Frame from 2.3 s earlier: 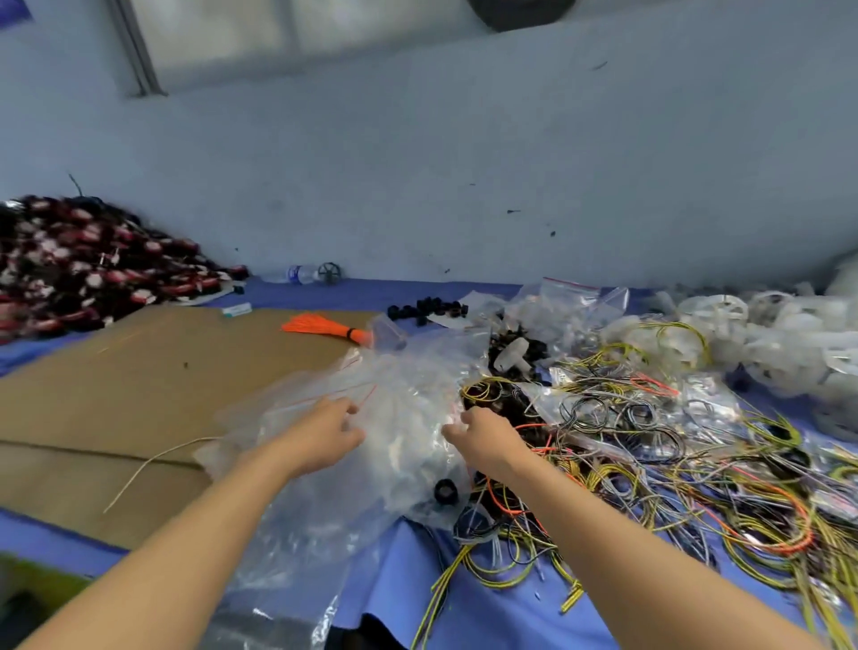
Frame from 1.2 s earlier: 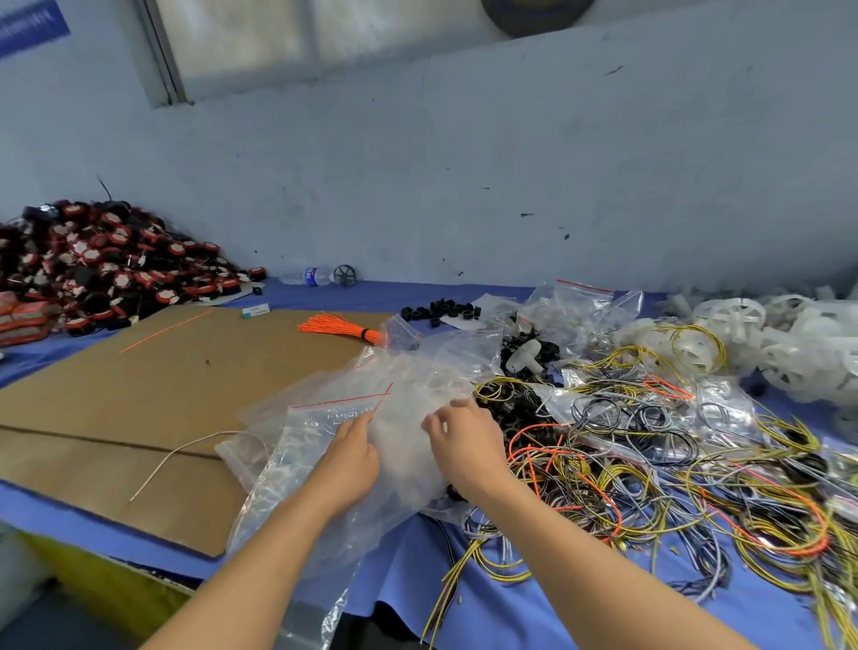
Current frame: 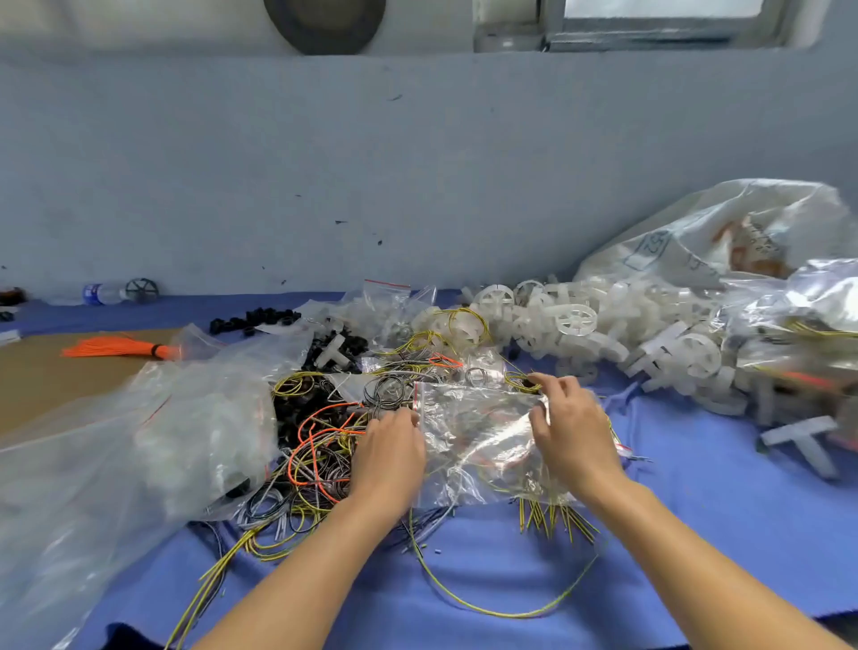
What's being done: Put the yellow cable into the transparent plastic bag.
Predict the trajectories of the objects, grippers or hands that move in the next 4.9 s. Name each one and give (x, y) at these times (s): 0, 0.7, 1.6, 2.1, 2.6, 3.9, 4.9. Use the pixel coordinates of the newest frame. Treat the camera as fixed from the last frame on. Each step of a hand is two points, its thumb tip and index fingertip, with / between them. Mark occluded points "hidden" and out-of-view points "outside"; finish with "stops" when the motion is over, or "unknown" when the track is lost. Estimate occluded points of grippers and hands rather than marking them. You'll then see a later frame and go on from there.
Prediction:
transparent zip bag with red strip: (485, 442) (549, 456) (561, 455) (540, 419) (605, 368) (618, 425) (625, 439)
coiled yellow cable: hidden hidden hidden hidden hidden (497, 479) (474, 450)
left hand: (415, 420)/(415, 410) (422, 477)/(446, 450) (474, 473)/(489, 461) (477, 470)/(503, 455) (522, 483)/(531, 478) (513, 505)/(491, 493) (479, 424)/(481, 431)
right hand: (539, 406)/(534, 378) (445, 468)/(454, 435) (478, 473)/(468, 457) (569, 389)/(549, 385) (630, 367)/(610, 339) (578, 384)/(561, 378) (568, 407)/(549, 403)

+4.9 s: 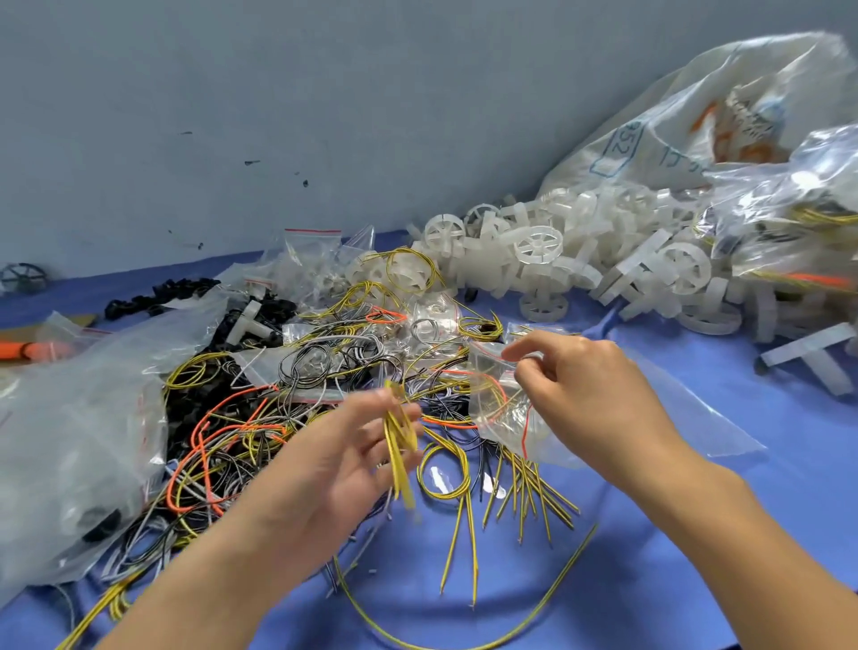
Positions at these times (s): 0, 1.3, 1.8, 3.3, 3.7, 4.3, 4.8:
transparent zip bag with red strip: (603, 399) (582, 436) (582, 436) (437, 426) (428, 481) (428, 465) (435, 452)
coiled yellow cable: (399, 440) (385, 413) (401, 403) hidden hidden (486, 438) (512, 433)
left hand: (405, 402)/(407, 411) (414, 455)/(387, 350) (379, 428)/(369, 441) unknown
right hand: (526, 359)/(503, 356) (411, 394)/(395, 422) (428, 384)/(410, 409) (344, 430)/(326, 412) (290, 492)/(276, 490) (372, 392)/(347, 395) (435, 390)/(415, 397)

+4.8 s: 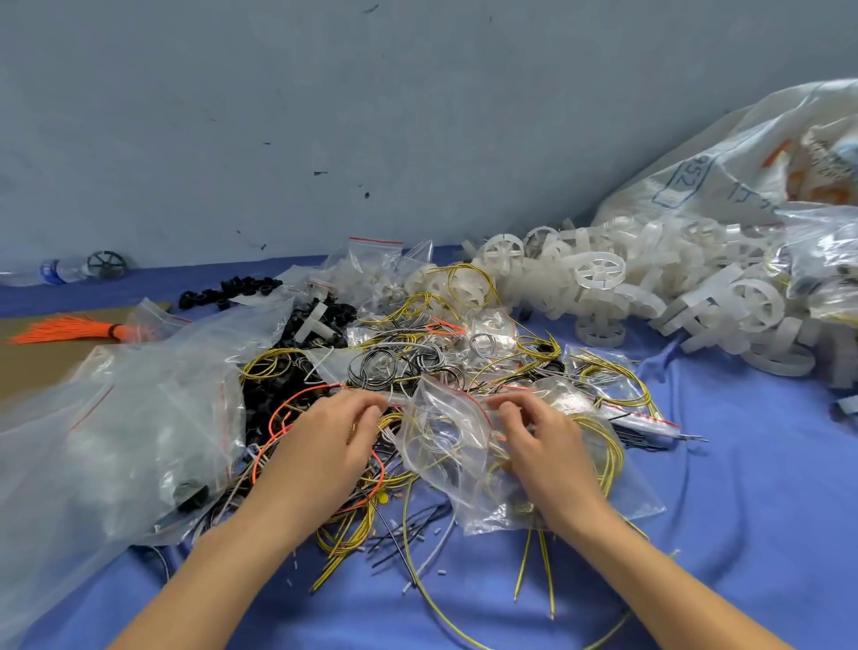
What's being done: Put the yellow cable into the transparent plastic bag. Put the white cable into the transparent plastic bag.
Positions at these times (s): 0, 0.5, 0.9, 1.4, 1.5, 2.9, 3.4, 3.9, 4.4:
transparent zip bag with red strip: (516, 462) (547, 476) (545, 486) (537, 490) (533, 505) stops
coiled yellow cable: (590, 453) (596, 449) (602, 446) (609, 441) (601, 441) stops
coiled white cable: hidden hidden hidden hidden (394, 413) (381, 376) (400, 383) (398, 376) (387, 368)
left hand: (378, 406)/(393, 399) (397, 459)/(431, 428) (406, 445)/(430, 415) (387, 433)/(424, 423) (380, 409)/(414, 383) (360, 369)/(368, 348) (381, 375)/(386, 408) (364, 362)/(393, 389) (340, 344)/(365, 376)
right hand: (504, 404)/(484, 408) (575, 395)/(555, 400) (535, 372)/(520, 381) (465, 380)/(453, 382) (459, 376)/(448, 367) (398, 347)/(381, 380) (405, 375)/(431, 400) (429, 360)/(421, 366) (436, 374)/(441, 409)

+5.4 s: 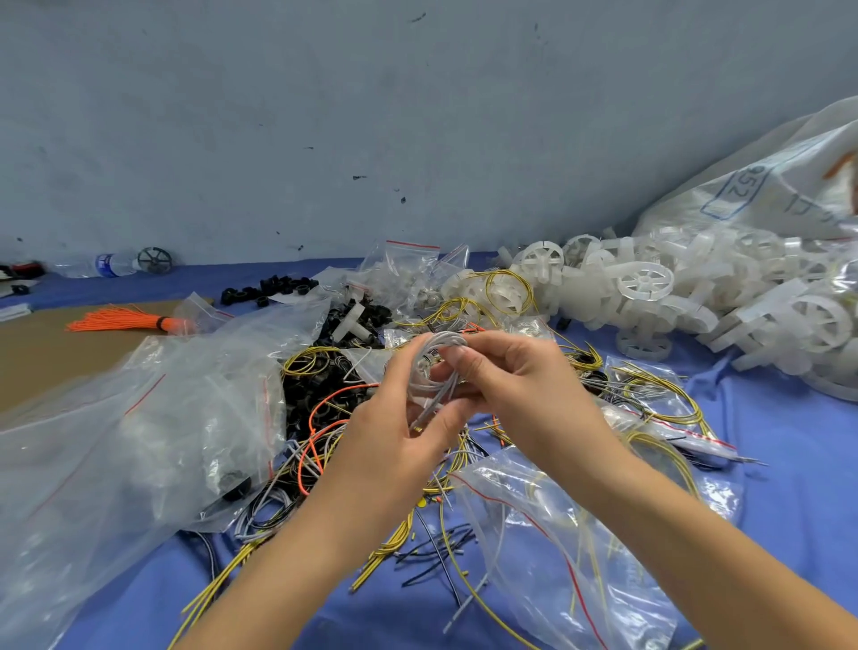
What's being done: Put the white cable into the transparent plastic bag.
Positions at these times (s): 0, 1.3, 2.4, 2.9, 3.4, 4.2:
transparent zip bag with red strip: (590, 536) (573, 495) (566, 491) (619, 487) (610, 498) (559, 520)
coiled yellow cable: (660, 464) (644, 472) (653, 478) (691, 481) (696, 475) hidden
coiled white cable: (436, 369) (462, 450) hidden hidden hidden hidden
left hand: (473, 402)/(449, 332) (438, 443)/(450, 458) (462, 453)/(476, 486) unknown
right hand: (449, 349)/(436, 361) (455, 381)/(447, 362) (459, 378)/(466, 392) (489, 398)/(515, 416) (513, 388)/(534, 409) (484, 378)/(482, 394)

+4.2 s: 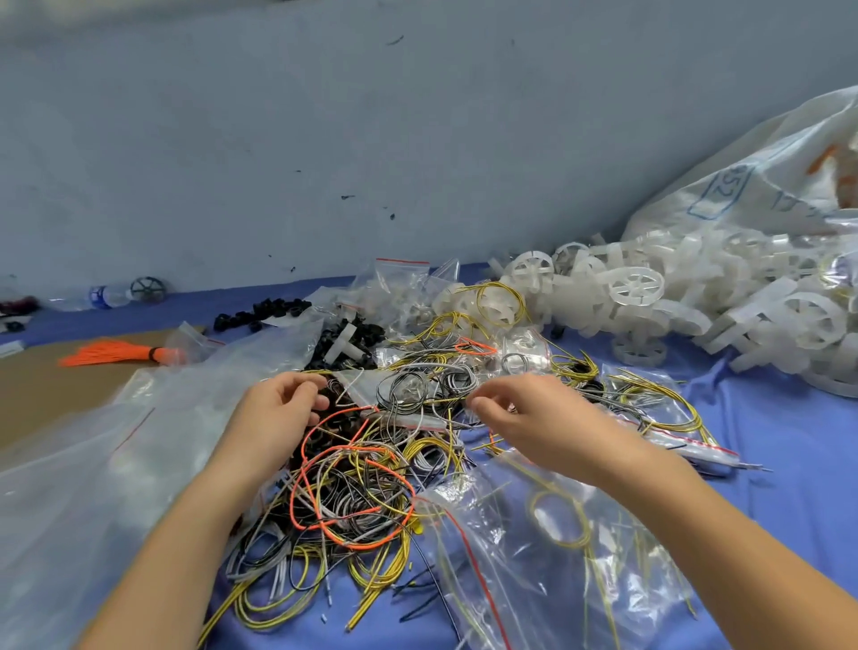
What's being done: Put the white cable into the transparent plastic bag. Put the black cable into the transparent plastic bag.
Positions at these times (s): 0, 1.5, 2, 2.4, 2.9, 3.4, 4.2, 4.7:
coiled black cable: hidden hidden hidden hidden (389, 397) (384, 344) (433, 377) (442, 342)
left hand: (308, 383)/(328, 383) (427, 418)/(433, 412) (386, 390)/(408, 388) (377, 392)/(379, 389) (379, 400)/(373, 405) (373, 328)/(374, 319) (399, 351)/(415, 343) (411, 325)/(429, 330)
right hand: (474, 397)/(474, 413) (448, 405)/(434, 405) (473, 355)/(468, 335) (475, 357)/(468, 335) (482, 355)/(473, 336) (474, 343)/(465, 320) (464, 377)/(460, 401) (439, 382)/(456, 405)

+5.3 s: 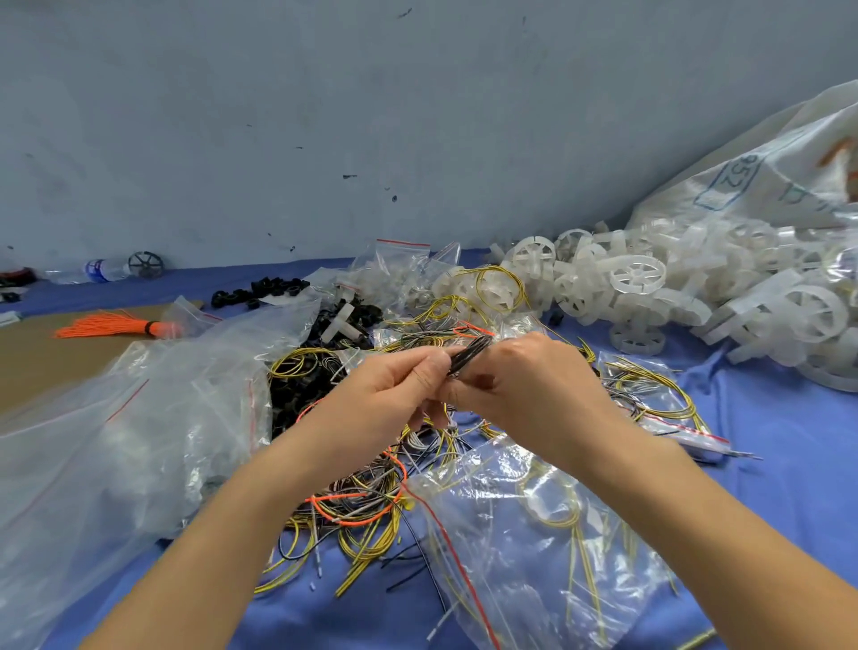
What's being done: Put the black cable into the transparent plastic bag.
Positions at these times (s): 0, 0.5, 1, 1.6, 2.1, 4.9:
transparent zip bag with red strip: (539, 536) (539, 536) (534, 512) (519, 501) (530, 489) (492, 519)
coiled yellow cable: hidden hidden (641, 474) (631, 489) hidden (596, 534)
coiled black cable: (466, 355) (379, 402) (412, 486) (395, 466) (382, 452) (525, 531)
left hand: (447, 355)/(481, 384) (366, 393)/(381, 383) (383, 474)/(406, 467) (448, 487)/(459, 479) (361, 438)/(392, 452) (503, 464)/(530, 437)
right hand: (429, 380)/(473, 398) (443, 469)/(391, 482) (446, 417)/(426, 433) (422, 401)/(401, 399) (464, 387)/(444, 394) (498, 385)/(480, 380)

